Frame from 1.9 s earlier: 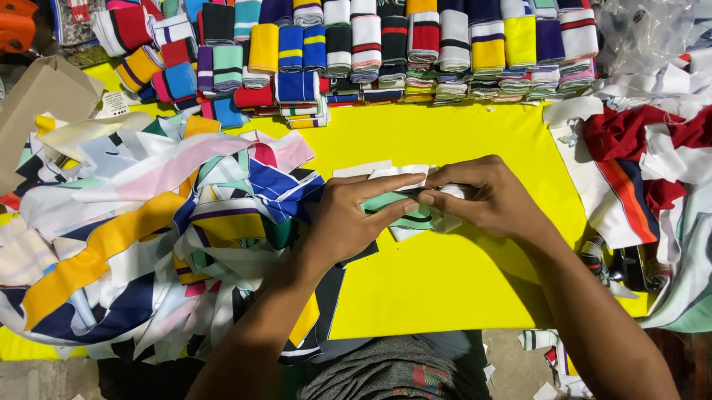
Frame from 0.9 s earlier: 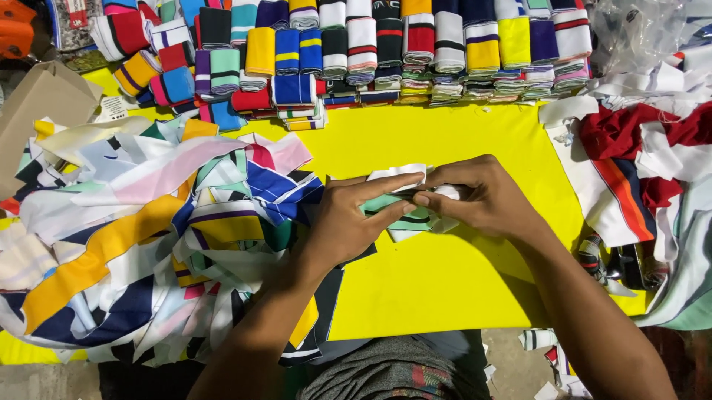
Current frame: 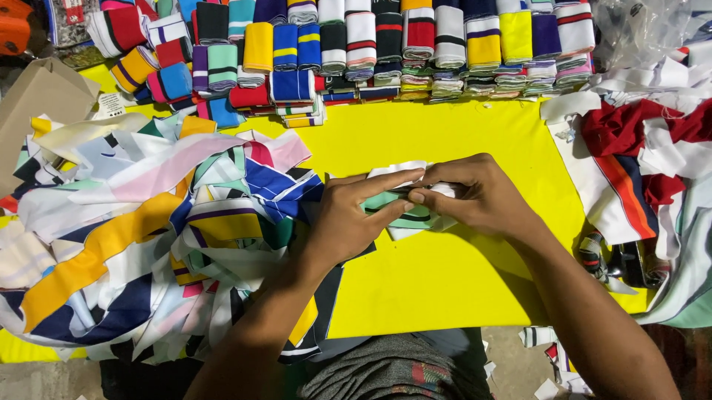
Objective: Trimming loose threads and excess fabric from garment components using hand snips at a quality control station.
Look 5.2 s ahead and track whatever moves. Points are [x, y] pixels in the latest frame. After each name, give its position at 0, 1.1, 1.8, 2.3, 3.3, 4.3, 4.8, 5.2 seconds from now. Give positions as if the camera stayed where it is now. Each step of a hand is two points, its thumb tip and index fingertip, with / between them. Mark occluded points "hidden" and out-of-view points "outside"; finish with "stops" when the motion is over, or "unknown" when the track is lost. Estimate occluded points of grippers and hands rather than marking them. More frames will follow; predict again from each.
thread snips with white handle: [418, 188] [458, 163] [463, 157] [458, 152] [464, 141] [429, 183] stops
left hand: [409, 198]/[419, 164] [386, 183]/[394, 157] [383, 179]/[373, 161] [377, 175]/[396, 168] [384, 179]/[395, 161] [396, 189]/[403, 166] [401, 190]/[411, 170] [405, 194]/[413, 171]
right hand: [414, 191]/[410, 195] [435, 177]/[440, 177] [442, 171]/[446, 173] [438, 164]/[440, 170] [447, 154]/[442, 138] [423, 190]/[412, 185] stops

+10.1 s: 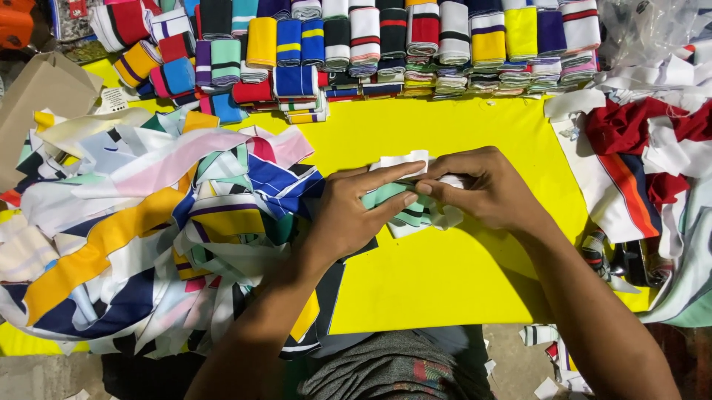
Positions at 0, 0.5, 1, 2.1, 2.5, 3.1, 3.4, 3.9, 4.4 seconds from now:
thread snips with white handle: [425, 181] [463, 153] [449, 164] [472, 149] [473, 143] [441, 177] [440, 176] [433, 178] [434, 178]
left hand: [412, 192]/[422, 158] [379, 162]/[391, 130] [398, 178]/[401, 170] [367, 180]/[404, 188] [396, 186]/[402, 176] [396, 176]/[400, 157] [398, 180]/[402, 158] [403, 186]/[411, 166] [401, 187]/[409, 167]
right hand: [424, 189]/[413, 187] [473, 145]/[438, 143] [427, 179]/[426, 170] [450, 166]/[451, 165] [447, 159]/[449, 158] [435, 179]/[414, 173] [433, 178]/[411, 169] stops

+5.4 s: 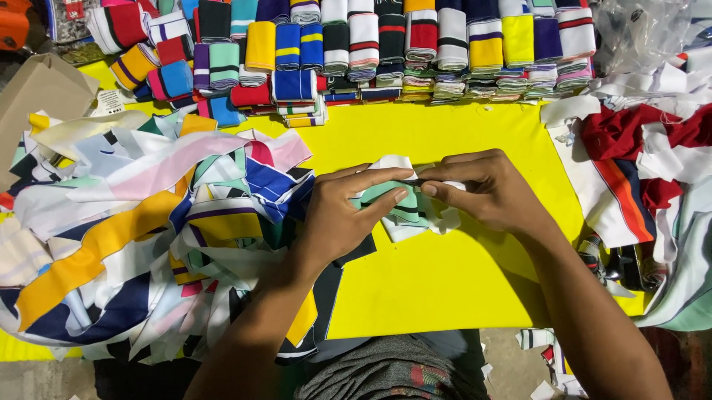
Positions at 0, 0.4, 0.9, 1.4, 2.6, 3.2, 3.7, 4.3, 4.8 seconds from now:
thread snips with white handle: [429, 182] [426, 184] [426, 184] [426, 184] [425, 184] [424, 185] [424, 185] [456, 166] [461, 164]
left hand: [404, 190]/[412, 166] [405, 193]/[412, 169] [405, 195]/[413, 171] [403, 194]/[413, 170] [408, 196]/[415, 166] [409, 198]/[418, 166] [408, 197]/[418, 166] [396, 197]/[404, 174] [387, 188]/[384, 181]
right hand: [424, 185]/[405, 176] [423, 186]/[402, 177] [423, 188]/[402, 177] [423, 186]/[402, 177] [421, 188]/[402, 181] [420, 190]/[400, 182] [419, 189]/[400, 180] [432, 180]/[417, 148] [434, 179]/[437, 184]

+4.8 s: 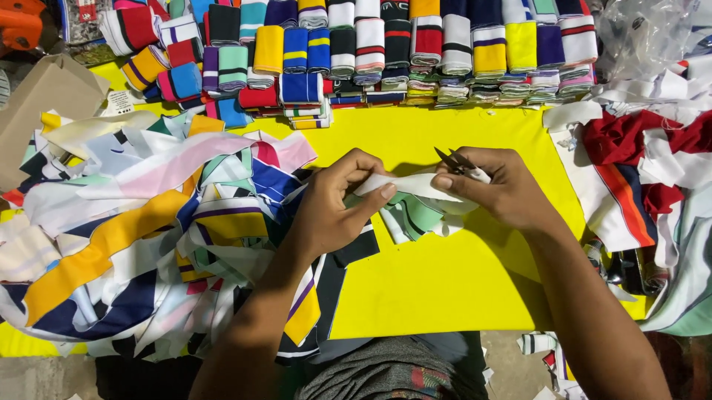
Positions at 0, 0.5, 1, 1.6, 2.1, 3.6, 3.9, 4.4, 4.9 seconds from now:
thread snips with white handle: [464, 167] [468, 161] [465, 164] [459, 152] [443, 189] [439, 186] [437, 186] stops
mint green striped fabric with white edge: [405, 202] [402, 204] [403, 203] [394, 202] stops
left hand: [392, 189]/[389, 183] [378, 185]/[402, 209] [403, 200]/[408, 191] [402, 197]/[405, 182] [401, 196]/[401, 171] [403, 196]/[408, 173] stops
right hand: [438, 182]/[440, 186] [446, 178]/[443, 182] [442, 180]/[441, 189] [453, 155]/[441, 156] [446, 194]/[428, 190] [435, 192]/[427, 189] [433, 195]/[425, 192] [432, 193]/[423, 188] [428, 195]/[418, 188]

